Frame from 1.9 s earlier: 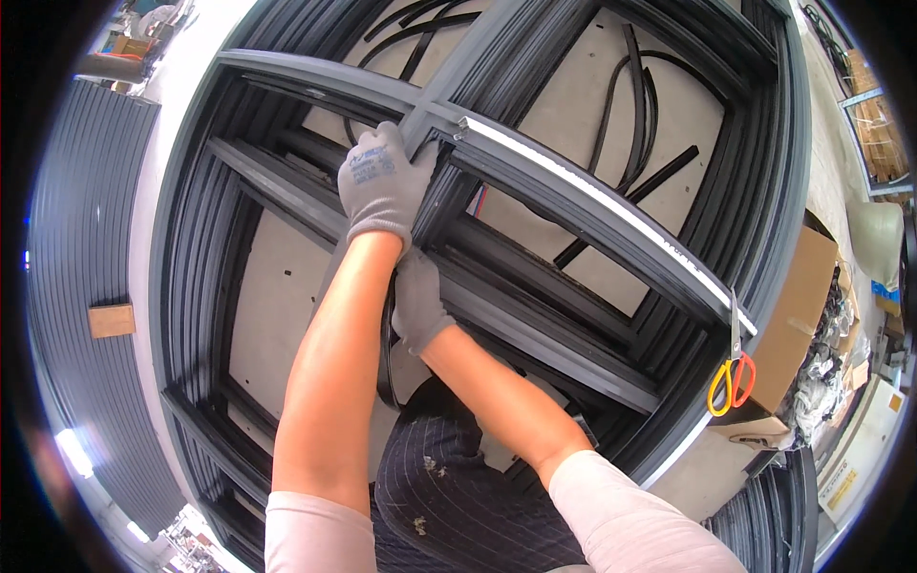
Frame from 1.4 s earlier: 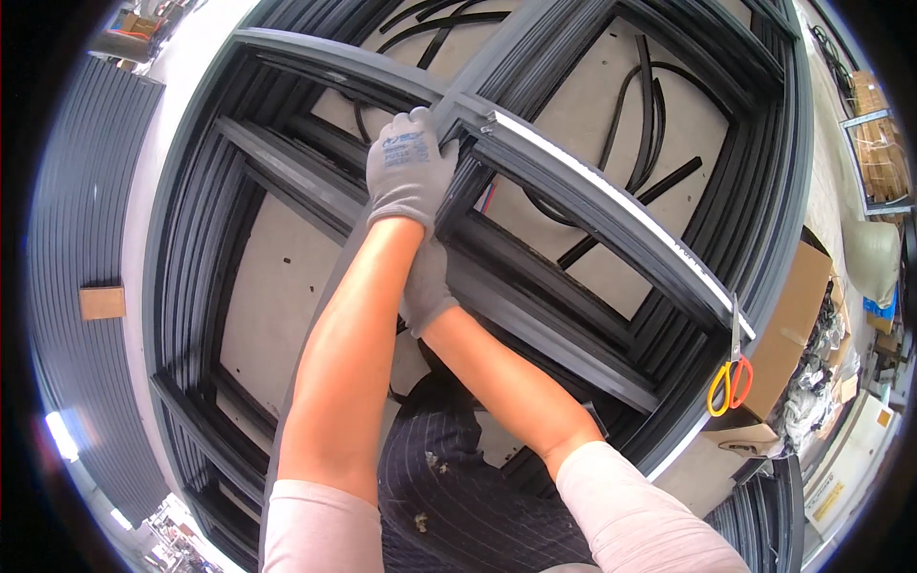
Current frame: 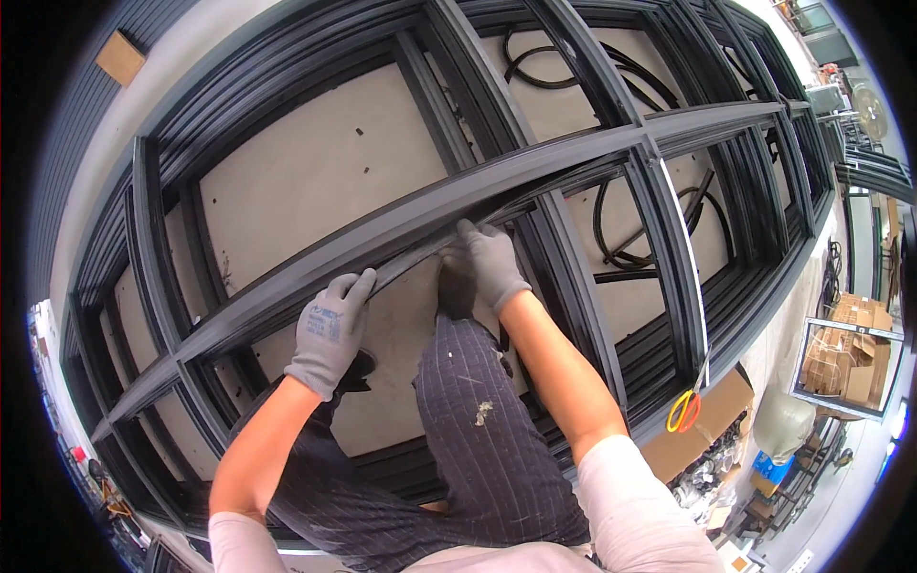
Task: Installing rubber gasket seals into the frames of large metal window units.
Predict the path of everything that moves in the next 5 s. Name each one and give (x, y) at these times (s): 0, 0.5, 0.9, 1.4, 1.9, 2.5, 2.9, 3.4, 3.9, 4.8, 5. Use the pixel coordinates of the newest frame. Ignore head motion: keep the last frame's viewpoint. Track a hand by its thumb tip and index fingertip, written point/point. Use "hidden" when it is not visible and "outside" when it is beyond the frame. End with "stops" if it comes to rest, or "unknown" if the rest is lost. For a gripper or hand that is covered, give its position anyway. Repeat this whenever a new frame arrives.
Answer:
long black rubber gasket strip: (401, 264) (392, 255) (394, 252) (400, 250) (405, 239) (425, 234) (430, 234) (432, 235) (431, 232) (419, 236) (414, 240)
left hand: (358, 309)/(368, 274) (363, 281)/(352, 268) (371, 280)/(359, 279) (368, 279)/(359, 277) (369, 275)/(358, 277) (362, 280)/(353, 281) (358, 282)/(350, 282) (356, 282)/(348, 284) (363, 283)/(354, 280) stops
right hand: (460, 222)/(454, 227) (455, 220)/(453, 225) (486, 218)/(502, 205) (482, 195)/(468, 166) (466, 191)/(458, 177) (511, 194)/(520, 153) (494, 200)/(504, 163) (550, 175)/(553, 141) (593, 154)/(591, 133) (512, 190)/(518, 172) (432, 210)/(427, 203)

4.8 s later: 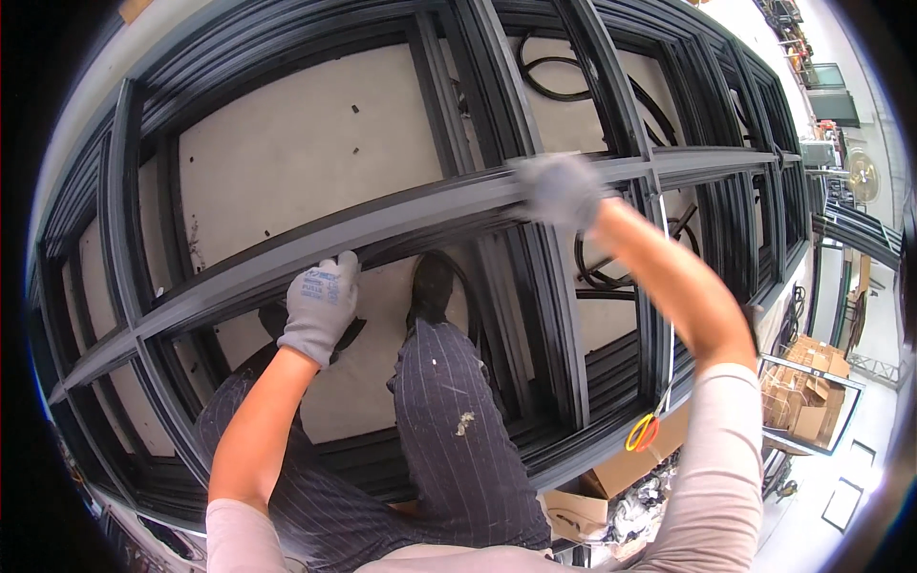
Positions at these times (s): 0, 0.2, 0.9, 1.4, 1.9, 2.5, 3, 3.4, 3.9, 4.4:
scissors with yellow and orange handles: (648, 425) (648, 425) (648, 425) (648, 425) (648, 425) (648, 425) (648, 425) (648, 425) (648, 425) (594, 445)
long black rubber gasket strip: (415, 232) (410, 235) (394, 242) (260, 293) (230, 316) (253, 299) (260, 294) (269, 314) (358, 309) (378, 308)
left hand: (356, 271)/(344, 272) (356, 272)/(345, 272) (338, 293)/(335, 270) (172, 341)/(176, 338) (155, 368)/(160, 364) (186, 336)/(203, 338) (175, 330)/(179, 313) (163, 339)/(169, 336) (153, 353)/(176, 343) (303, 335)/(310, 349)
right hand: (517, 200)/(526, 182) (434, 208)/(429, 199) (622, 171)/(617, 146) (422, 226)/(399, 177) (219, 308)/(216, 296) (213, 326)/(209, 316) (211, 324)/(205, 311) (249, 402)/(221, 383) (677, 414)/(686, 410) (653, 365)/(656, 350)

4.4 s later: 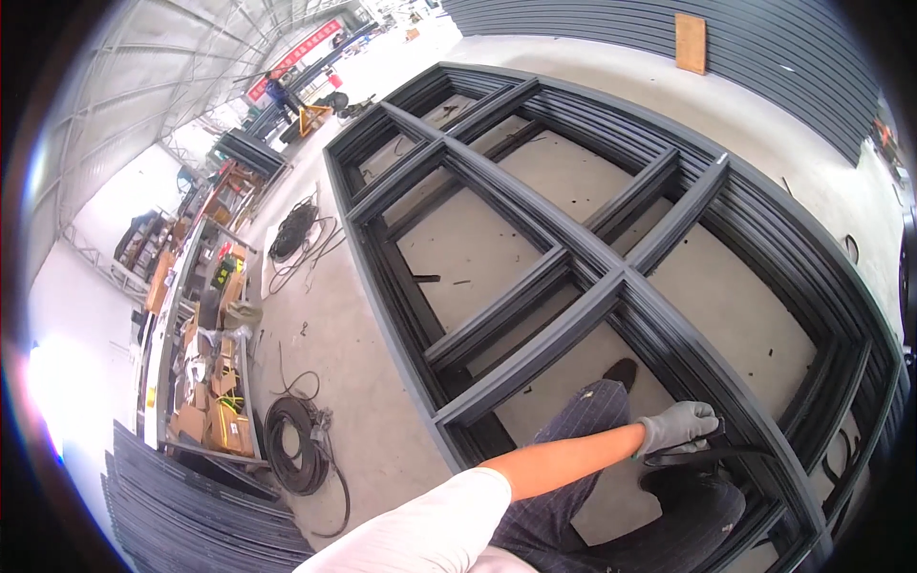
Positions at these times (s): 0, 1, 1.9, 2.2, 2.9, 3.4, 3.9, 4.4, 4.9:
scissors with yellow and orange handles: outside (706, 461) (775, 550) hidden outside stops
long black rubber gasket strip: (759, 456) (752, 436) (731, 447) (728, 429) (720, 408) (714, 390) (717, 392) (723, 397) (714, 385)
left hand: (719, 422)/(708, 430) (694, 404)/(698, 408) (662, 353)/(672, 362) (580, 293)/(602, 297) (586, 308)/(600, 309) (630, 321)/(643, 328) (651, 318)/(650, 324) (653, 312)/(652, 319) (648, 311)/(648, 315)
right hand: outside (682, 471)/(703, 452) (769, 541)/(771, 541) unknown

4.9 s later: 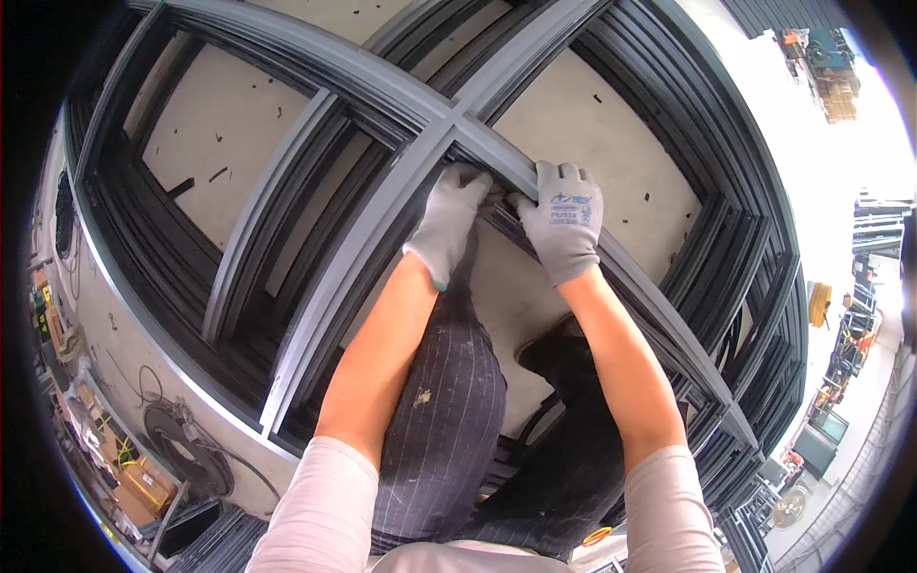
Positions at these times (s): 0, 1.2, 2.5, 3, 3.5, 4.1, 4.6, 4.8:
long black rubber gasket strip: (609, 286) (627, 306) (622, 299) stops
left hand: (490, 174)/(489, 176) (366, 188)/(363, 167) (514, 201)/(517, 205) (525, 207)/(520, 203) (531, 206)/(520, 202) (586, 267)/(606, 237) (564, 253)/(582, 222) (534, 219)/(567, 199)
right hand: (523, 198)/(543, 175) (525, 310)/(533, 292) (617, 297)/(607, 295) stops

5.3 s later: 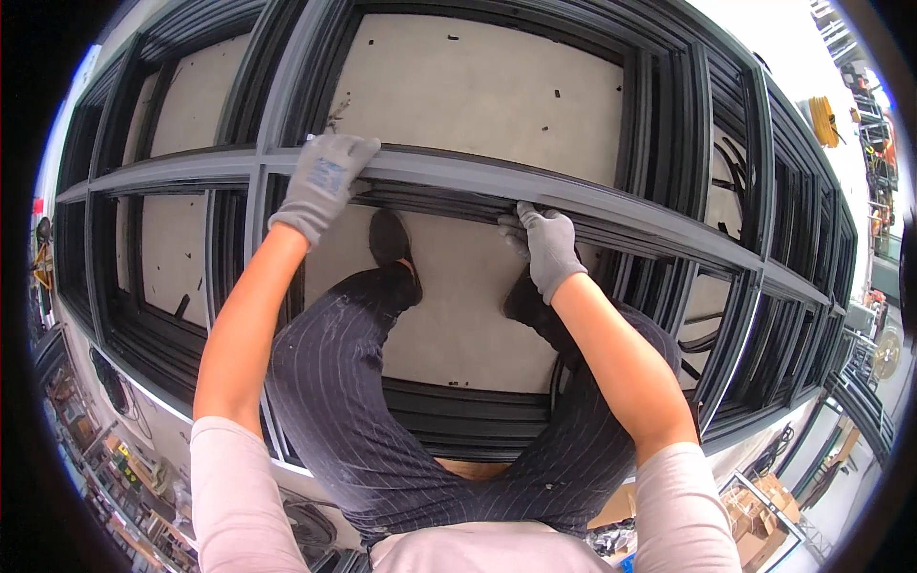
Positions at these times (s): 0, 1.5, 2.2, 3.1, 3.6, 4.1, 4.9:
long black rubber gasket strip: (516, 203) (507, 201) (535, 212) (548, 214) (549, 220) (550, 215) (598, 227)
left hand: (351, 180)/(362, 143) (275, 203)/(250, 189) (265, 203)/(238, 193) (271, 200)/(246, 189) (254, 207)/(236, 195) (250, 210)/(230, 197) (240, 205)/(226, 191)
right hand: (521, 200)/(519, 212) (386, 164)/(387, 152) (572, 216)/(579, 172) (469, 183)/(466, 154) (652, 244)/(672, 209) (571, 223)/(590, 191) (660, 242)/(672, 219)

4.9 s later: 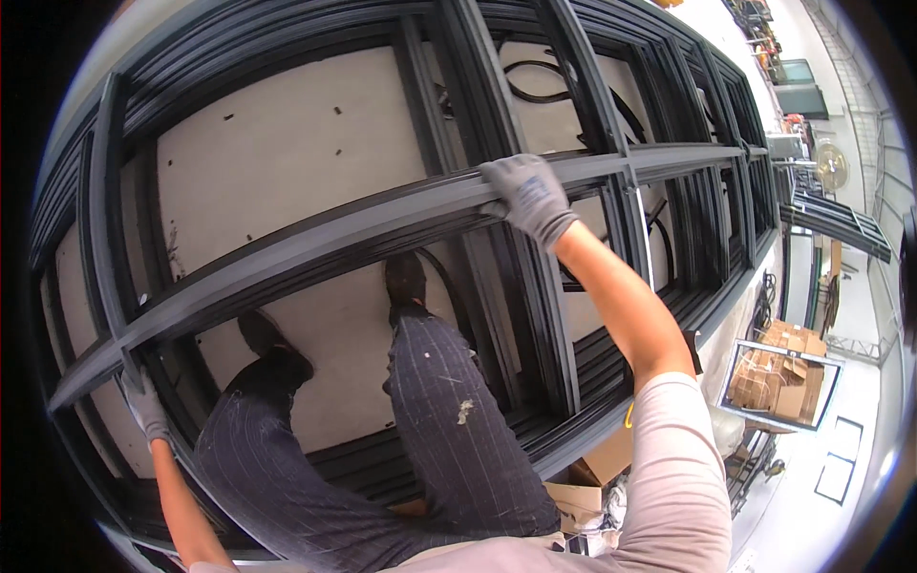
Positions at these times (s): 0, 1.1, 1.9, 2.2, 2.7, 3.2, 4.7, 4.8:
scissors with yellow and orange handles: (630, 417) (630, 417) (630, 417) (630, 417) (630, 417) (633, 381) (508, 494) (498, 503)
long black rubber gasket strip: (387, 239) (427, 239) stops
short black rubber gasket strip: (447, 286) (447, 286) (457, 288) (551, 295) (363, 470) (241, 479) (299, 534) (292, 539)
left hand: (141, 371)/(128, 364) (177, 433)/(168, 443) (184, 442)/(173, 455) (225, 378)/(199, 343) outside/(385, 510) unknown
right hand: (481, 206)/(483, 175) (471, 380)/(472, 371) (467, 341)/(469, 335) (612, 349)/(631, 327) (653, 414)/(665, 392) (629, 381)/(637, 377) (497, 521)/(482, 484) (494, 533)/(475, 497)

